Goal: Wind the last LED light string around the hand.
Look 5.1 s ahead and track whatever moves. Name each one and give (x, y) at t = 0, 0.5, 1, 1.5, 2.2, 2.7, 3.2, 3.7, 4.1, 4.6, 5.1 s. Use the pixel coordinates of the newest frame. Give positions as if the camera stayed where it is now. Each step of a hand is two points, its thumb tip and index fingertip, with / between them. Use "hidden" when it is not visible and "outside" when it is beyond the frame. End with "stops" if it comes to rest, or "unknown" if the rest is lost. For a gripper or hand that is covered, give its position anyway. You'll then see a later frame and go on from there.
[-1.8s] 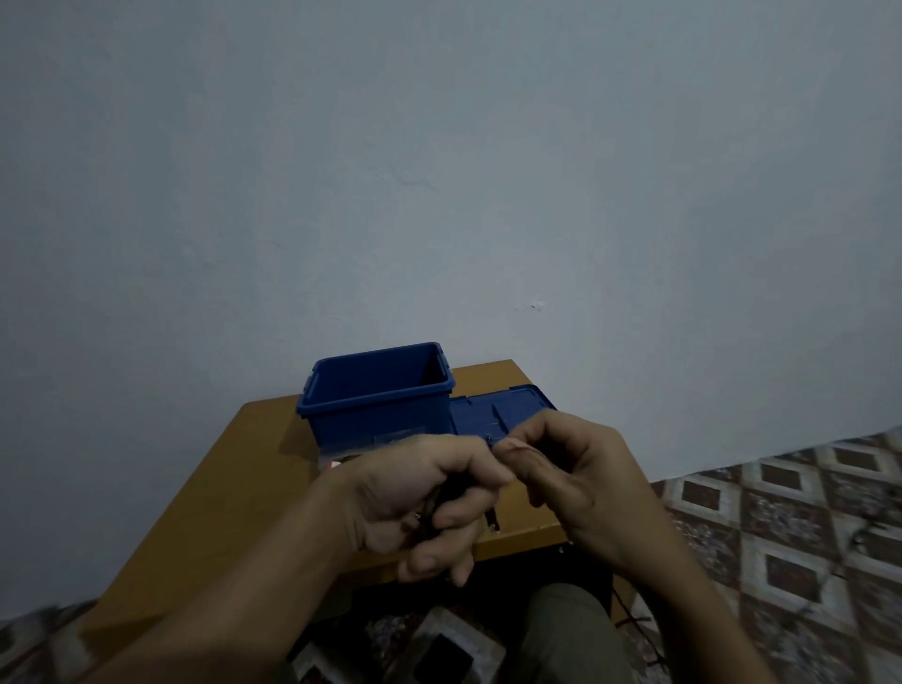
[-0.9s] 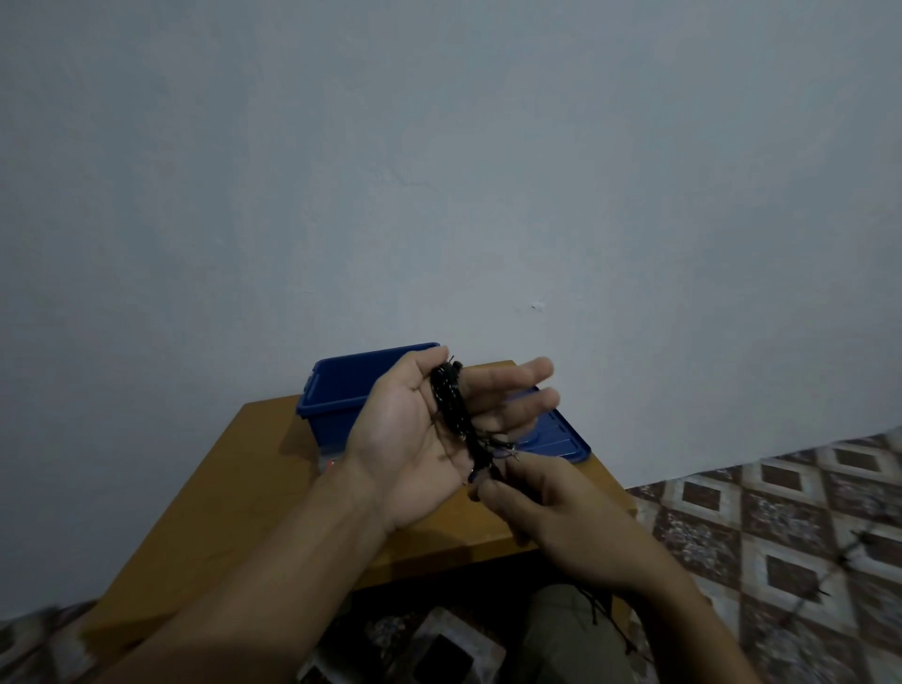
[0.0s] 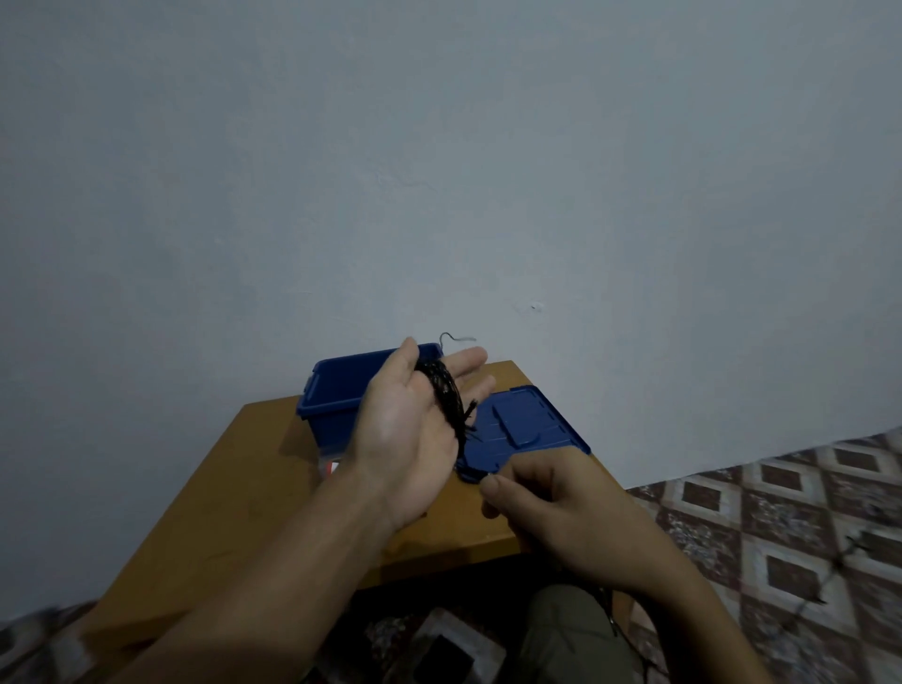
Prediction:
black LED light string: (450, 399) (448, 450) (449, 482) (460, 507) (455, 499) (446, 459) (467, 413) (471, 391) (479, 386) (469, 436) (457, 478)
left hand: (418, 342)/(486, 355) (444, 348)/(464, 384) (475, 373)/(502, 503) (531, 437)/(482, 543) (519, 467)/(454, 562) (471, 377)/(488, 489) (431, 318)/(527, 378) (428, 309)/(522, 347) (444, 309)/(511, 332) (480, 346)/(513, 402) (484, 370)/(517, 504)
right hand: (480, 474)/(493, 520) (504, 510)/(515, 518) (511, 473)/(530, 478) (520, 475)/(532, 485) (507, 467)/(482, 474) (489, 481)/(475, 517) (470, 483)/(461, 512) (487, 500)/(493, 519) (473, 473)/(485, 518) (508, 456)/(546, 494) (519, 437)/(514, 448)

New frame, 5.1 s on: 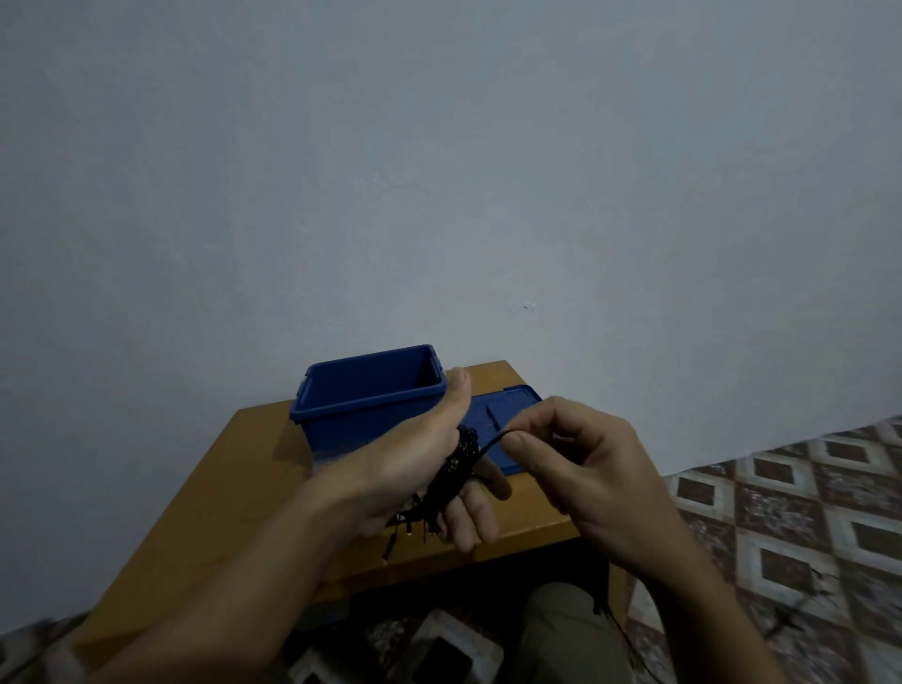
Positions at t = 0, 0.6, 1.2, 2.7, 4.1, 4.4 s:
black LED light string: (448, 479) (453, 480) (462, 455) (442, 382) (458, 483) (460, 471)
left hand: (473, 372)/(509, 504) (491, 373)/(463, 487) (478, 355)/(517, 482) (376, 298)/(423, 318) (492, 368)/(506, 524) (493, 377)/(454, 501)
right hand: (509, 438)/(505, 449) (514, 431)/(498, 440) (511, 426)/(506, 420) (484, 450)/(517, 496) (512, 434)/(495, 425) (504, 438)/(491, 429)

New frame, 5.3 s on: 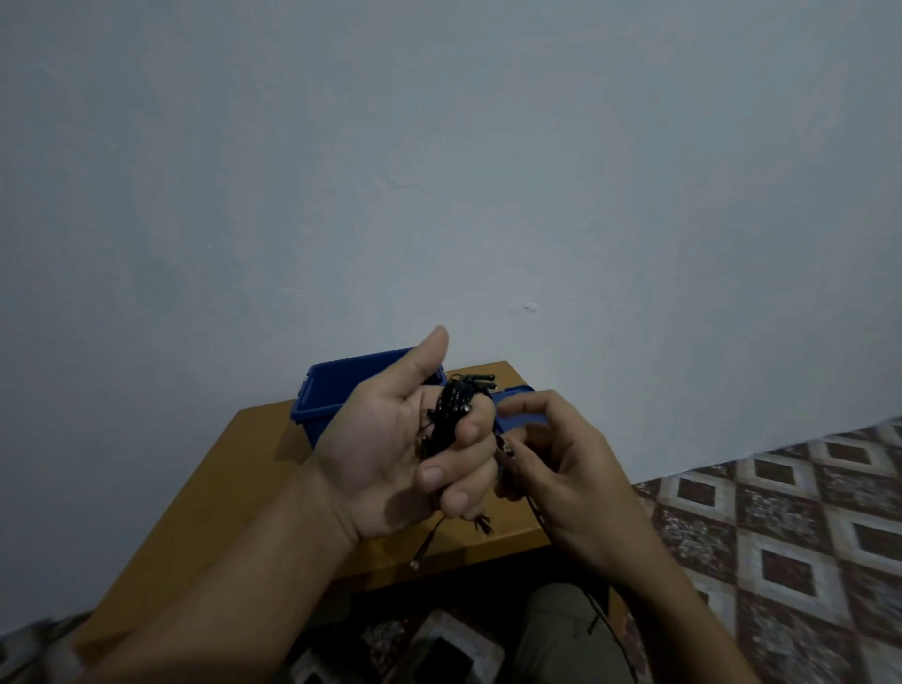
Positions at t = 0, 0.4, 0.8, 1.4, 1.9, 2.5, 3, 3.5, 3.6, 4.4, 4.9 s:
black LED light string: (447, 416) (432, 381) (455, 386) (440, 381) (446, 388) (468, 454) (464, 488) (461, 472) (465, 469) (471, 404) (453, 378)
left hand: (450, 337)/(475, 443) (414, 301)/(470, 385) (400, 292)/(514, 329) (394, 302)/(438, 315) (414, 306)/(445, 327) (496, 350)/(504, 425) (503, 378)/(516, 525) (500, 375)/(485, 491) (491, 366)/(514, 500) (416, 299)/(545, 358) (386, 294)/(487, 317)
right hand: (501, 435)/(497, 421) (494, 445)/(478, 454) (483, 476)/(462, 484) (486, 470)/(479, 497) (490, 455)/(476, 461) (512, 437)/(507, 439) (515, 432)/(519, 428) (516, 423)/(508, 449) (515, 425)/(504, 445) (490, 460)/(471, 482) (482, 462)/(461, 468)

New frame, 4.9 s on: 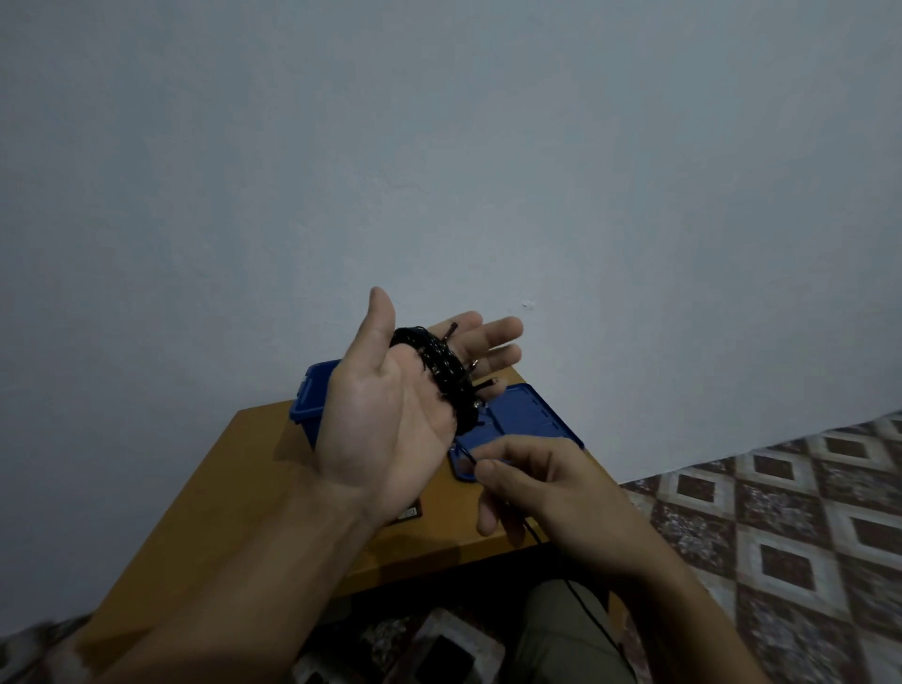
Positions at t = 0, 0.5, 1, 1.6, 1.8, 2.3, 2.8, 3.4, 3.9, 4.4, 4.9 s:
black LED light string: (450, 377) (464, 397) (474, 443) (475, 480) (473, 484) (473, 459) (468, 429) (464, 394) (447, 379) (458, 383) (476, 404)
left hand: (383, 293)/(483, 316) (417, 310)/(461, 340) (448, 380)/(520, 462) (496, 376)/(523, 512) (505, 371)/(504, 508) (485, 354)/(497, 475) (454, 322)/(503, 432) (406, 300)/(494, 334) (382, 294)/(458, 325) (385, 292)/(447, 326) (415, 310)/(472, 348)
right hand: (480, 460)/(459, 466) (504, 440)/(541, 480) (511, 421)/(504, 443) (530, 430)/(529, 452) (520, 418)/(513, 437) (518, 417)/(508, 428) (512, 428)/(507, 395) (486, 463)/(466, 469) (489, 453)/(479, 487) (507, 440)/(556, 481) (529, 435)/(568, 469)

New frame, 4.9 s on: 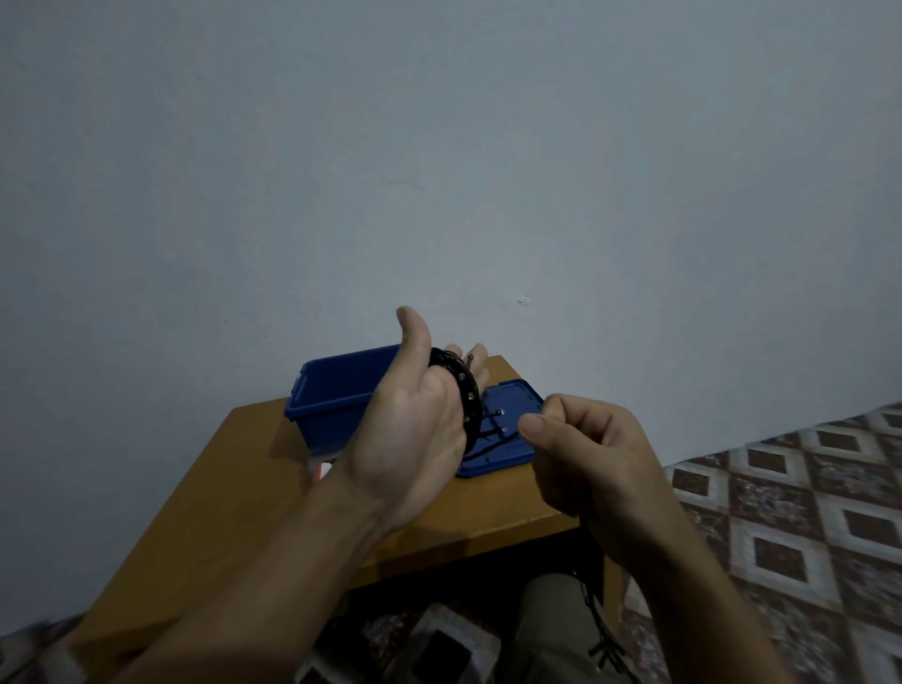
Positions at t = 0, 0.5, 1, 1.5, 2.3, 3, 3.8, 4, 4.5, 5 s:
black LED light string: (469, 399) (467, 438) (462, 473) (463, 455) (480, 431) (442, 395) (436, 382) (445, 393) (451, 420) (454, 472)
left hand: (407, 305)/(465, 343) (460, 340)/(533, 432) (480, 355)/(500, 499) (507, 381)/(497, 477) (450, 322)/(553, 396) (402, 316)/(469, 336) (392, 293)/(417, 317) (411, 304)/(444, 324) (448, 325)/(461, 360) (475, 358)/(515, 476)
right hand: (522, 429)/(561, 463) (512, 426)/(502, 441) (513, 412)/(505, 421) (518, 411)/(502, 414) (490, 457)/(458, 438) (471, 475)/(481, 490) (488, 443)/(529, 496) (486, 442)/(531, 491) (517, 418)/(505, 429) (528, 416)/(506, 410)

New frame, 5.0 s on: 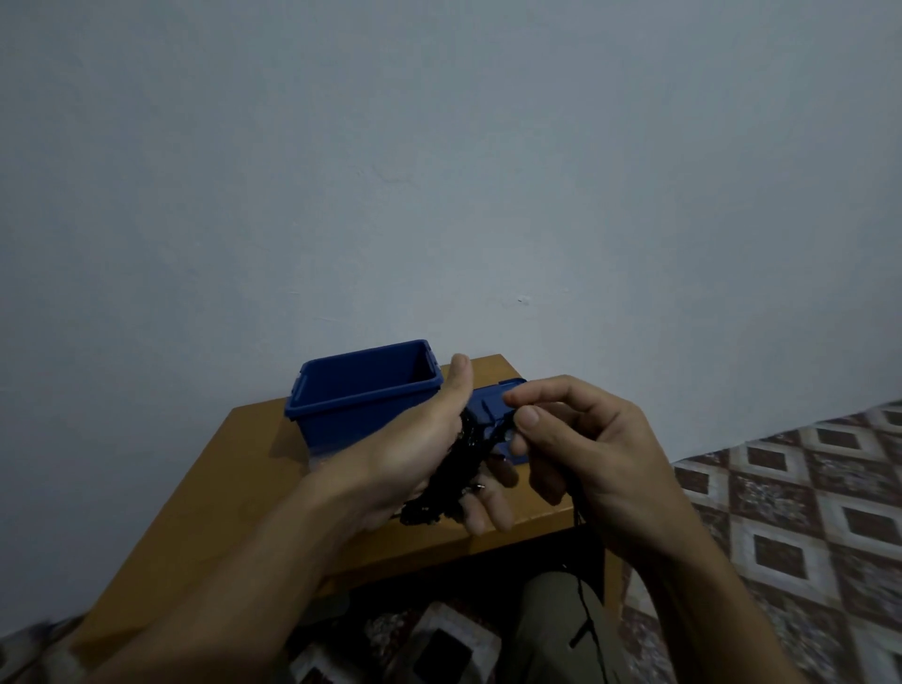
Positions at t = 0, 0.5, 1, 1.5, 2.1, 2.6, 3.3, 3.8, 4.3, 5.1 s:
black LED light string: (454, 471) (454, 465) (463, 436) (461, 429) (453, 384) (448, 387) (455, 424) (456, 449) (450, 455) (438, 460)
left hand: (475, 356)/(516, 475) (487, 357)/(480, 494) (453, 345)/(531, 443) (464, 344)/(473, 381) (416, 305)/(474, 330) (407, 306)/(438, 321) (458, 324)/(471, 368) (478, 375)/(500, 440) (486, 424)/(494, 450) (479, 434)/(457, 469)
right hand: (528, 415)/(506, 409) (515, 411)/(498, 404) (504, 422)/(483, 427) (494, 441)/(488, 480) (469, 458)/(463, 494) (467, 460)/(456, 500) (506, 417)/(517, 461) (507, 422)/(490, 427) (515, 421)/(505, 424) (510, 411)/(496, 405)

